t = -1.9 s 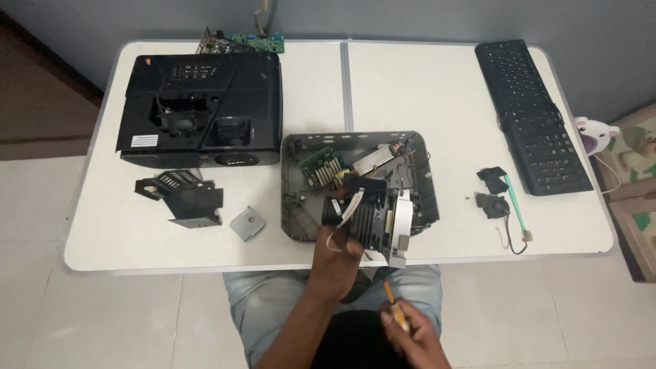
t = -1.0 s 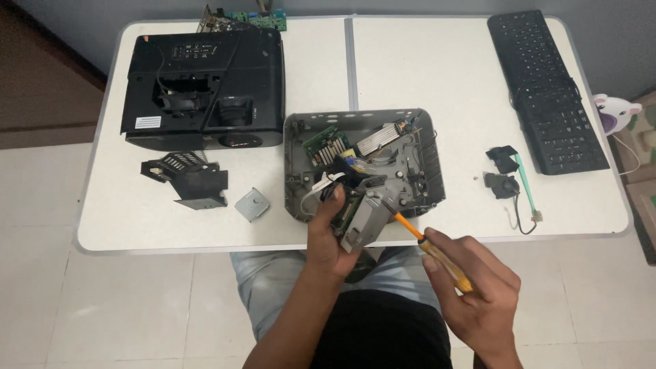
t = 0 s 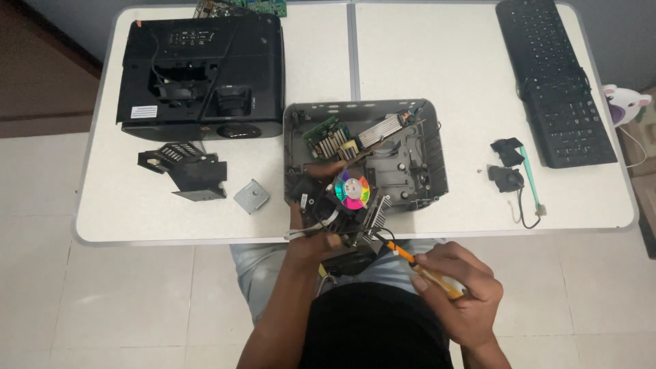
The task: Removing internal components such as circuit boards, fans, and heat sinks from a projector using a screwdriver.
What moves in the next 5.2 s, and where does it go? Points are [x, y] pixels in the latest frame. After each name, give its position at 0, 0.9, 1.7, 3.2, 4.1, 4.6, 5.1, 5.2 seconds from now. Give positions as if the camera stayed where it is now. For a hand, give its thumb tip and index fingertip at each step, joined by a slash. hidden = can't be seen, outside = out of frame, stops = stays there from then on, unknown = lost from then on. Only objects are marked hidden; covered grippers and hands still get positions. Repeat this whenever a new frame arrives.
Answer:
optical engine with heat sink and color wheel: [343, 208] [357, 176] [361, 170] [349, 174] [366, 188] [385, 174] stops
orange screwdriver: [422, 270] [414, 215] [417, 205] [422, 182] [416, 186] [429, 174] [402, 166] [405, 166]
left hand: [337, 239]/[332, 169] [377, 165]/[358, 155] [382, 161]/[361, 143] [369, 175]/[349, 157] [336, 165]/[359, 160] [358, 166]/[348, 134] [358, 191]/[357, 147] [343, 181]/[346, 142]
right hand: [414, 277]/[419, 260] [408, 222]/[408, 201] [409, 208]/[418, 216] [413, 191]/[419, 175] [400, 187]/[400, 162] [391, 188]/[407, 168] [382, 192]/[386, 148] [384, 191]/[386, 148]

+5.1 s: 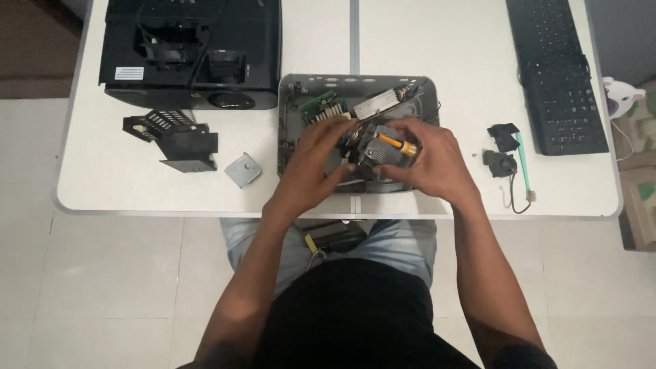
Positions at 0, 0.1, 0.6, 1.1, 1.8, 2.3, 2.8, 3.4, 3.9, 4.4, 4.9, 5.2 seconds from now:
optical engine with heat sink and color wheel: [373, 151] [376, 152] [384, 152] [361, 157] [375, 151] stops
orange screwdriver: [400, 146] [402, 146] [407, 151] [382, 153] [427, 147] [417, 181] [412, 174] [414, 171] [415, 169] [423, 161] [430, 150] [428, 152]
left hand: [353, 169]/[355, 123] [338, 159]/[343, 118] [336, 120]/[339, 117] [353, 166]/[345, 144] [372, 161]/[371, 145] [373, 157]/[377, 145] [374, 155]/[378, 143] stops
right hand: [377, 171]/[384, 126] [380, 170]/[385, 126] [390, 173]/[391, 129] [371, 170]/[368, 129] [408, 161]/[423, 143] [415, 190]/[409, 171] [408, 180]/[402, 167] [412, 178]/[406, 165] [414, 177]/[407, 164] [414, 167]/[424, 144] [465, 144]/[461, 142] [468, 141]/[460, 135]

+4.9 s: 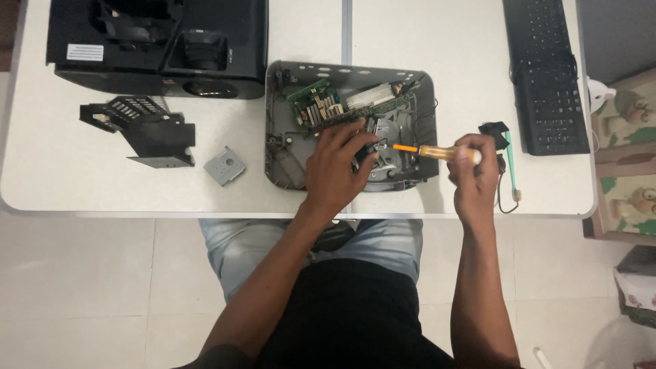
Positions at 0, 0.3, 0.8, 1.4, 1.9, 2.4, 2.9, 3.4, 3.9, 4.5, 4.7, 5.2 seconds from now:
optical engine with heat sink and color wheel: [371, 149] [370, 149] [374, 151] [378, 151] [381, 152] [382, 152] [385, 152] [387, 153] [375, 147] stops
orange screwdriver: [427, 151] [426, 152] [428, 149] [431, 144] [430, 144] [429, 145] [430, 148] [431, 149] [447, 151] [456, 166] [454, 170] [399, 209]
small metal screw: hidden hidden hidden hidden hidden hidden hidden hidden hidden [354, 130] [354, 136] [317, 144]
left hand: [374, 154]/[376, 140] [374, 153]/[376, 140] [375, 150]/[379, 138] [375, 149]/[380, 136] [377, 148]/[381, 139] [377, 151]/[380, 139] [379, 147]/[382, 139] [379, 147]/[382, 142] [382, 132]/[386, 121] [348, 135]/[360, 117] [348, 141]/[355, 124] [298, 166]/[300, 152]
right hand: [465, 146]/[460, 143] [469, 144]/[460, 136] [470, 143]/[463, 135] [465, 139]/[464, 130] [467, 136]/[465, 130] [462, 138]/[459, 137] [462, 141]/[460, 140] [464, 144]/[462, 141] [481, 148]/[475, 146] [489, 164]/[481, 162] [486, 171]/[477, 167] [399, 223]/[399, 201]

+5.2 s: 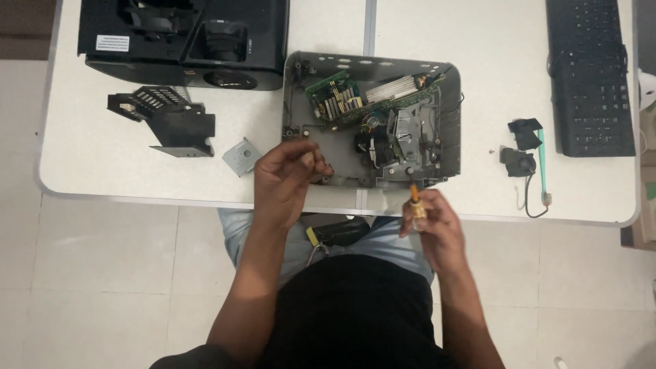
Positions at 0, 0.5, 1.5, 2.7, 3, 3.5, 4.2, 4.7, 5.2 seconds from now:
optical engine with heat sink and color wheel: [388, 140] [388, 140] [388, 140] [415, 133] [413, 140] [441, 162] [442, 208] [441, 211] [449, 210]
orange screwdriver: [416, 205] [380, 205] [392, 191] [444, 127] [427, 129] [477, 157] [496, 163] [496, 161] [505, 158]
small metal screw: [332, 136] [294, 143] [335, 194] hidden hidden hidden hidden hidden hidden
left hand: [312, 158]/[315, 144] [290, 148]/[291, 139] [337, 198]/[337, 186] [391, 151]/[398, 100] [400, 155]/[405, 107] [438, 186]/[428, 113] [447, 217]/[426, 138] [456, 227]/[427, 145] [449, 232]/[428, 144]
right hand: [415, 220]/[417, 197] [373, 205]/[389, 183] [383, 193]/[402, 165] [413, 159]/[433, 124] [409, 159]/[421, 110] [435, 175]/[461, 120] [451, 180]/[454, 152] [460, 182]/[457, 148] [453, 192]/[463, 151]

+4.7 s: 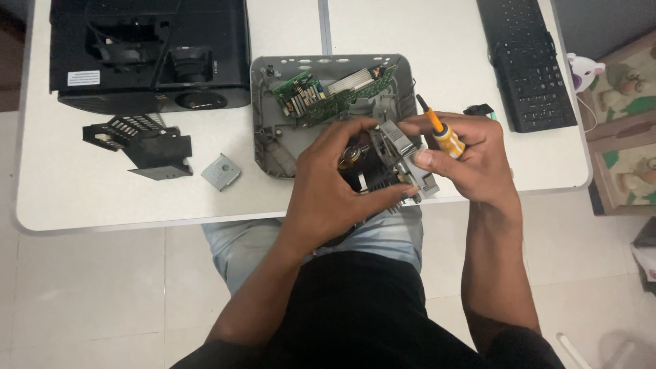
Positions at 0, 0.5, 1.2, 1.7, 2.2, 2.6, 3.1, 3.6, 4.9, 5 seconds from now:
optical engine with heat sink and color wheel: [384, 164] [385, 164] [382, 158] [381, 148] [376, 165] [367, 171] [361, 174] [368, 184] [377, 190] [378, 190]
orange screwdriver: [442, 132] [448, 128] [442, 113] [458, 151] [449, 202] [439, 201] [435, 197] [425, 194] stops
left hand: [413, 191]/[378, 124] [409, 197]/[379, 124] [376, 158]/[362, 120] [379, 156]/[353, 110] [346, 195]/[337, 113] [374, 184]/[332, 126] [392, 203]/[323, 124] [403, 201]/[347, 140] [405, 204]/[358, 151] [404, 208]/[356, 152]
right hand: [415, 155]/[408, 127] [410, 165]/[413, 128] [421, 133]/[410, 114] [404, 178]/[428, 136] [379, 199]/[423, 150] [378, 205]/[418, 163] [379, 203]/[418, 168] [389, 205]/[413, 172] [394, 195]/[411, 180] [391, 193]/[410, 179]

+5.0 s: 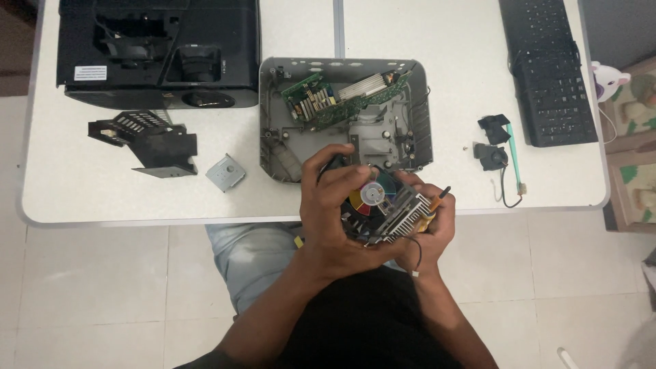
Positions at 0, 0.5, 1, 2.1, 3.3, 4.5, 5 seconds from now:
optical engine with heat sink and color wheel: [384, 206] [385, 205] [262, 157] [293, 231] [296, 234] [293, 209] [292, 202]
orange screwdriver: [434, 208] [434, 207] [387, 199] [350, 203] [346, 203] [369, 236] [365, 230]
left hand: [412, 233]/[364, 173] [418, 237]/[366, 168] [241, 160]/[216, 123] [288, 211]/[301, 195] [291, 212]/[302, 195] [317, 217]/[273, 178] [321, 213]/[266, 172]
right hand: [398, 209]/[419, 195] [422, 202]/[419, 194] [400, 204]/[377, 201] [353, 210]/[350, 198] [350, 210]/[345, 197] [368, 245]/[366, 223] [365, 238]/[364, 217]

